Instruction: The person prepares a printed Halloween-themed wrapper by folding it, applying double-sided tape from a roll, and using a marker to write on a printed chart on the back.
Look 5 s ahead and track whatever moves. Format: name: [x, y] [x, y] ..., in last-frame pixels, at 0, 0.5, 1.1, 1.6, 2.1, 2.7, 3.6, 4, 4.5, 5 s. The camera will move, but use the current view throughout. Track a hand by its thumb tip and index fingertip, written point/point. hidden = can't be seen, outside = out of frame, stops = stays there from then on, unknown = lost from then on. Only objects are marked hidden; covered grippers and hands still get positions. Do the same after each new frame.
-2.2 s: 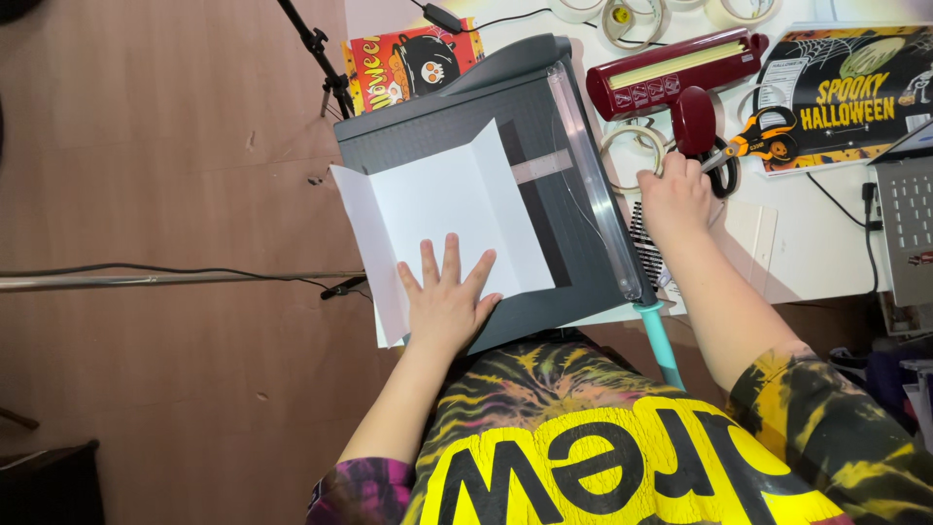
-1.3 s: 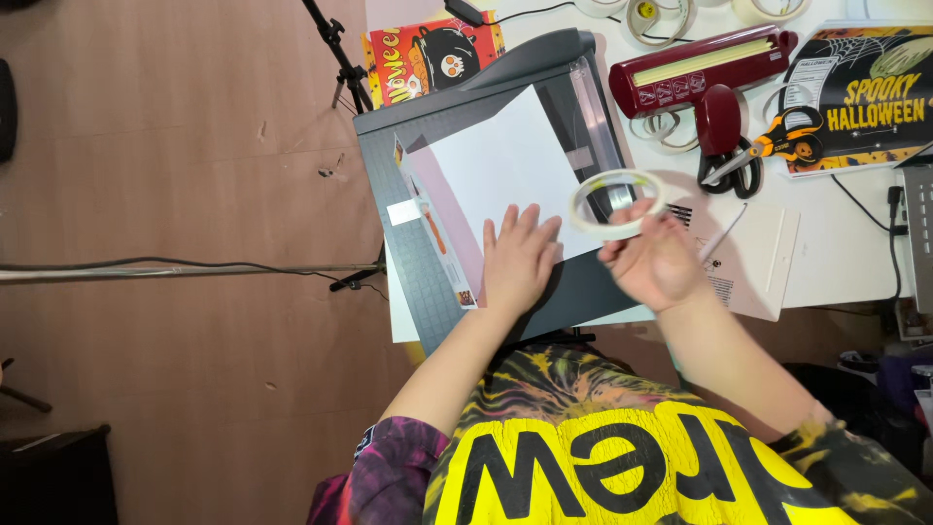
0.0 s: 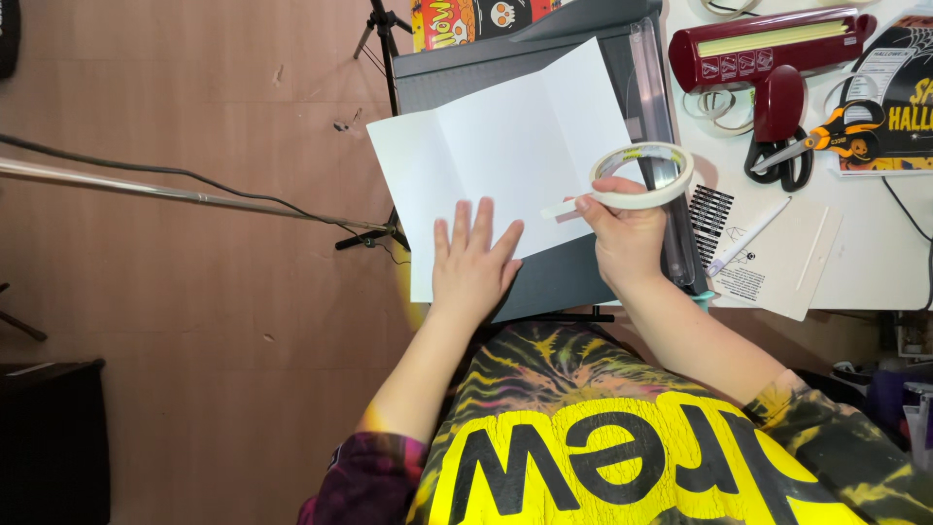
folded paper wrapper with white back: [503, 163] [506, 151] [510, 150] [512, 150] [512, 150] [512, 150] [512, 150] [512, 150] [514, 146] [557, 138]
narrow white tape roll: [641, 175] [613, 204] [578, 224] [611, 214] [750, 169] [712, 177] stops
wider white tape roll: [729, 106] [729, 106] [729, 106] [729, 106] [729, 106] [729, 106] [760, 108] [781, 124] [679, 211] [613, 273]
curled white tape scrap: hidden hidden hidden hidden hidden hidden [776, 62] [782, 72] [663, 162] [546, 218]
left hand: [518, 258]/[518, 222] [516, 217]/[508, 185] [482, 240]/[480, 216] [487, 245]/[480, 216] [492, 247]/[485, 216] [486, 243]/[481, 215] [485, 241]/[482, 215] [486, 246]/[483, 217] [543, 240]/[532, 202] [514, 194]/[514, 185]
right hand: [581, 197]/[597, 185] [553, 226]/[569, 212] [520, 247]/[530, 237] [565, 227]/[567, 214] [699, 181]/[717, 197] [715, 149]/[712, 141] [792, 90]/[782, 77] [803, 80]/[794, 66] [740, 151]/[701, 145] [613, 223]/[591, 235]

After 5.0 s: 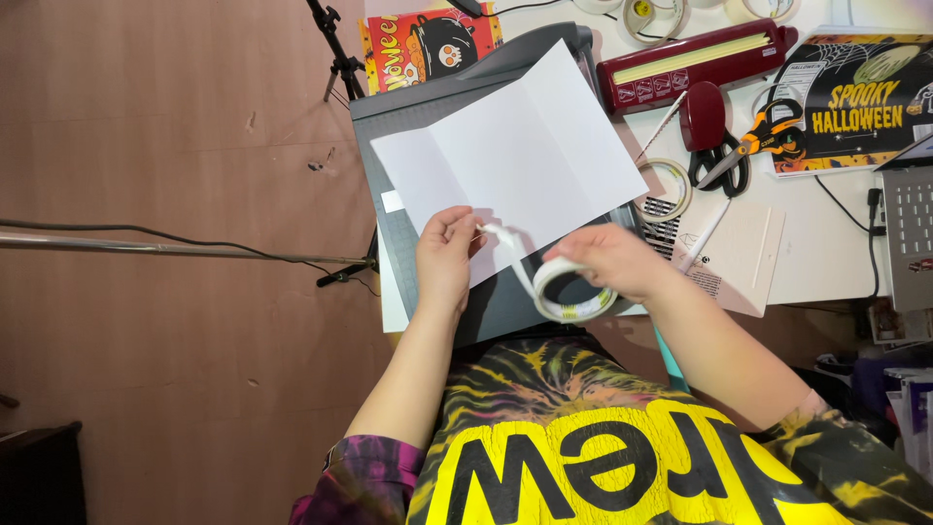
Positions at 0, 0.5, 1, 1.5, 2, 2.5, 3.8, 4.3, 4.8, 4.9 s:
folded paper wrapper with white back: [507, 166] [507, 166] [505, 166] [500, 165] [500, 165] [500, 165] [494, 173] [471, 183] stops
wider white tape roll: [574, 287] [548, 284] [549, 283] [549, 283] [530, 245] [542, 235] [595, 187] [540, 221] stops
curled white tape scrap: [503, 241] [491, 243] [686, 158] [677, 163] stops
left hand: [472, 220]/[471, 211] [466, 227]/[453, 209] [495, 270]/[493, 237] [482, 258]/[472, 229] [510, 274]/[509, 240] [527, 281]/[522, 259] [419, 227]/[407, 187] [435, 283]/[414, 253] [461, 287]/[473, 268] [462, 287]/[474, 270]
right hand: [567, 241]/[548, 253] [521, 253]/[522, 235] [688, 160]/[678, 140] [590, 290]/[570, 282] [548, 280]/[544, 265] [508, 269]/[508, 233] [546, 217]/[553, 201] [505, 261]/[507, 247] [505, 269]/[506, 254] [503, 269]/[504, 255]

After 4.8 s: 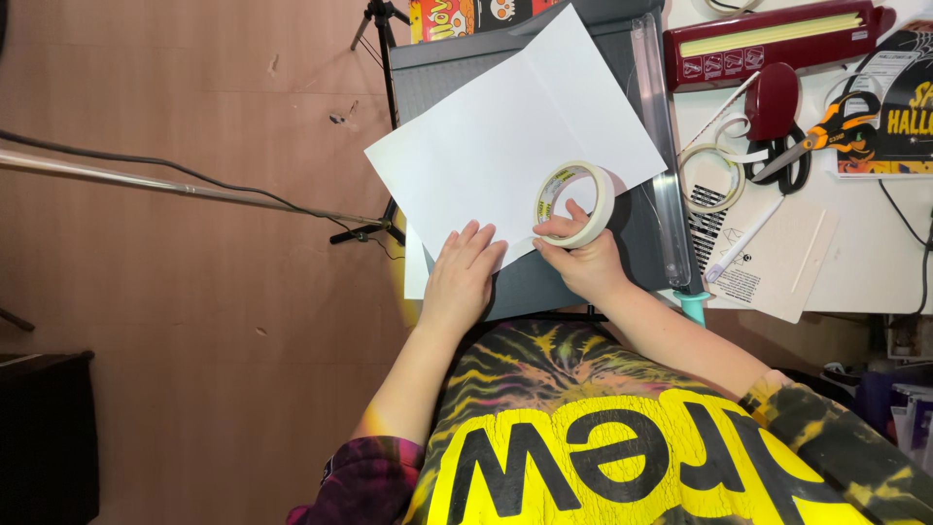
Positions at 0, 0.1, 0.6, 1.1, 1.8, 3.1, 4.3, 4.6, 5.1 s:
wider white tape roll: [574, 204] [575, 203] [568, 209] [566, 210] [592, 199] [639, 159] [625, 167] [623, 166] [563, 180]
left hand: [490, 262]/[505, 242] [491, 261]/[506, 244] [489, 261]/[511, 255] [489, 261]/[517, 253] [498, 263]/[517, 255] [499, 265]/[516, 255] [587, 255]/[573, 206] [546, 281]/[538, 233] [519, 292]/[517, 248]
right hand: [538, 247]/[541, 231] [536, 246]/[539, 232] [533, 249]/[532, 236] [535, 249]/[532, 239] [555, 239]/[554, 219] [605, 193]/[608, 180] [611, 190]/[616, 190] [609, 191]/[613, 191] [611, 200]/[601, 188]

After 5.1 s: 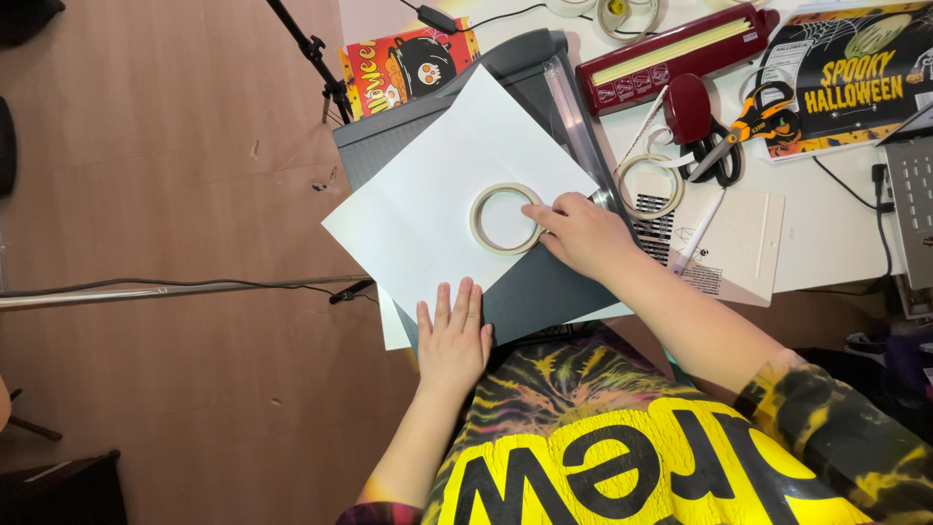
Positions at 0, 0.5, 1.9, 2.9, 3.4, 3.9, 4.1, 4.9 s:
wider white tape roll: [506, 217] [511, 219] [486, 228] [485, 227] [486, 232] [486, 235] [487, 234] [478, 228]
orange and black scissors: [746, 125] [747, 129] [567, 284] [582, 273] [581, 279] [572, 330] [564, 317] [593, 304]
left hand: [489, 327]/[478, 286] [507, 303]/[494, 274] [485, 262]/[484, 259] [485, 264]/[486, 259] [485, 261]/[486, 268] [481, 263]/[487, 270] [481, 262]/[486, 271] [486, 262]/[480, 255]
right hand: [553, 227]/[541, 218] [725, 171]/[721, 158] [564, 250]/[571, 236] [619, 291]/[614, 274] [600, 326]/[602, 284] [596, 346]/[592, 357] [585, 333]/[584, 346] [607, 321]/[612, 335]

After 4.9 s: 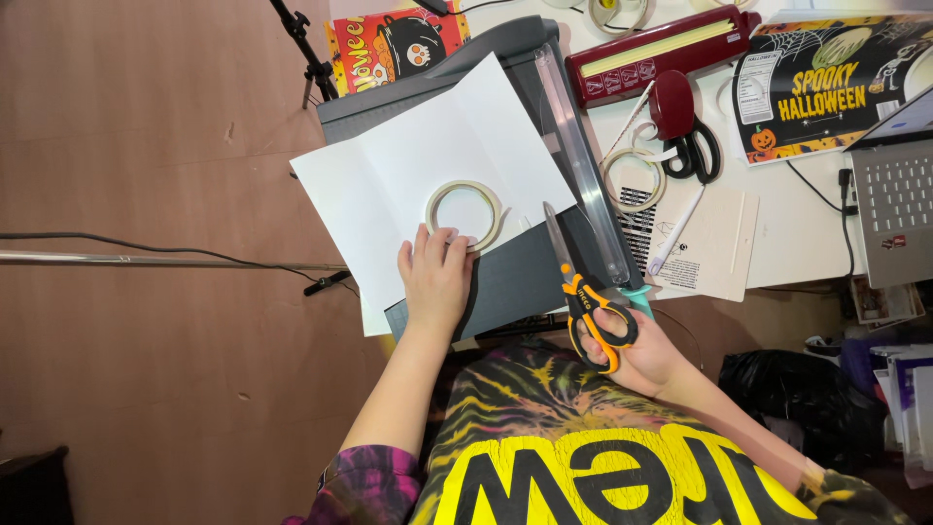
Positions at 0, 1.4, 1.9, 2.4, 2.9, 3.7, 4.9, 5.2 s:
folded paper wrapper with white back: [433, 182] [433, 182] [433, 182] [479, 167] [478, 167] [452, 189] [491, 243] [491, 243]
wider white tape roll: [464, 216] [459, 219] [463, 215] [492, 207] [517, 208] [577, 162] [471, 165] [467, 165]
orange and black scissors: [579, 292] [657, 211] [639, 200] stops
left hand: [471, 248]/[465, 241] [553, 254]/[522, 227] [513, 248]/[510, 247] [494, 223]/[472, 183] [481, 226]/[477, 223] [470, 226]/[441, 177] [434, 256]/[411, 229] [433, 255]/[405, 224]
right hand: [591, 309]/[596, 324] [651, 242]/[659, 211] [642, 225]/[646, 195] [552, 296]/[543, 276] [512, 215]/[501, 187] [514, 187]/[525, 168] [423, 193]/[425, 179] [423, 189]/[423, 176]

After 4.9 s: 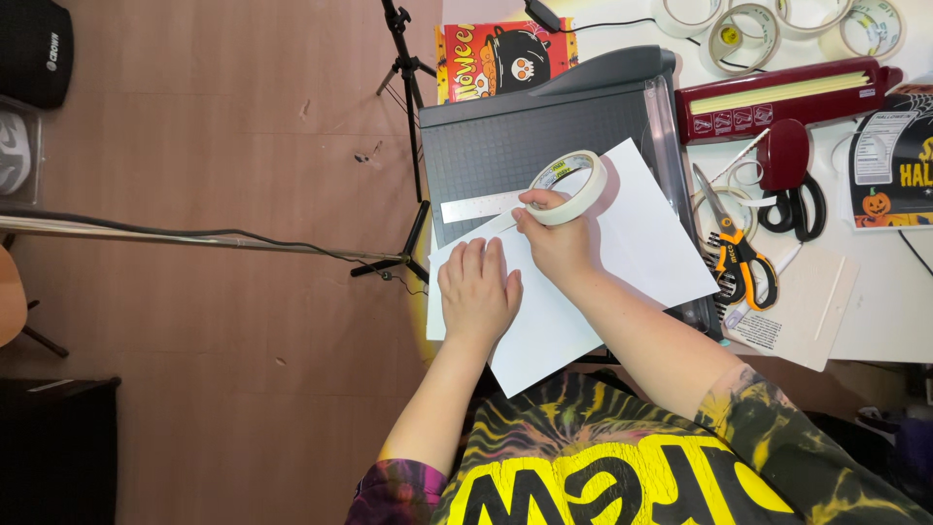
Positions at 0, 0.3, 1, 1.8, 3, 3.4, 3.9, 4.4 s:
wider white tape roll: [566, 187] [562, 186] [584, 176] [620, 141] [603, 141] [599, 141] [546, 152] [548, 156]
left hand: [515, 273]/[496, 242] [515, 272]/[493, 237] [512, 272]/[497, 229] [506, 272]/[496, 229] [567, 235]/[546, 195] [538, 243]/[526, 201] [501, 264]/[495, 221] [564, 247]/[549, 207]
right hand: [518, 211]/[524, 198] [519, 207]/[522, 195] [536, 200]/[538, 189] [583, 176]/[583, 162] [582, 169]/[591, 176] [586, 177]/[592, 187] [591, 180]/[576, 166] [735, 285]/[747, 266]

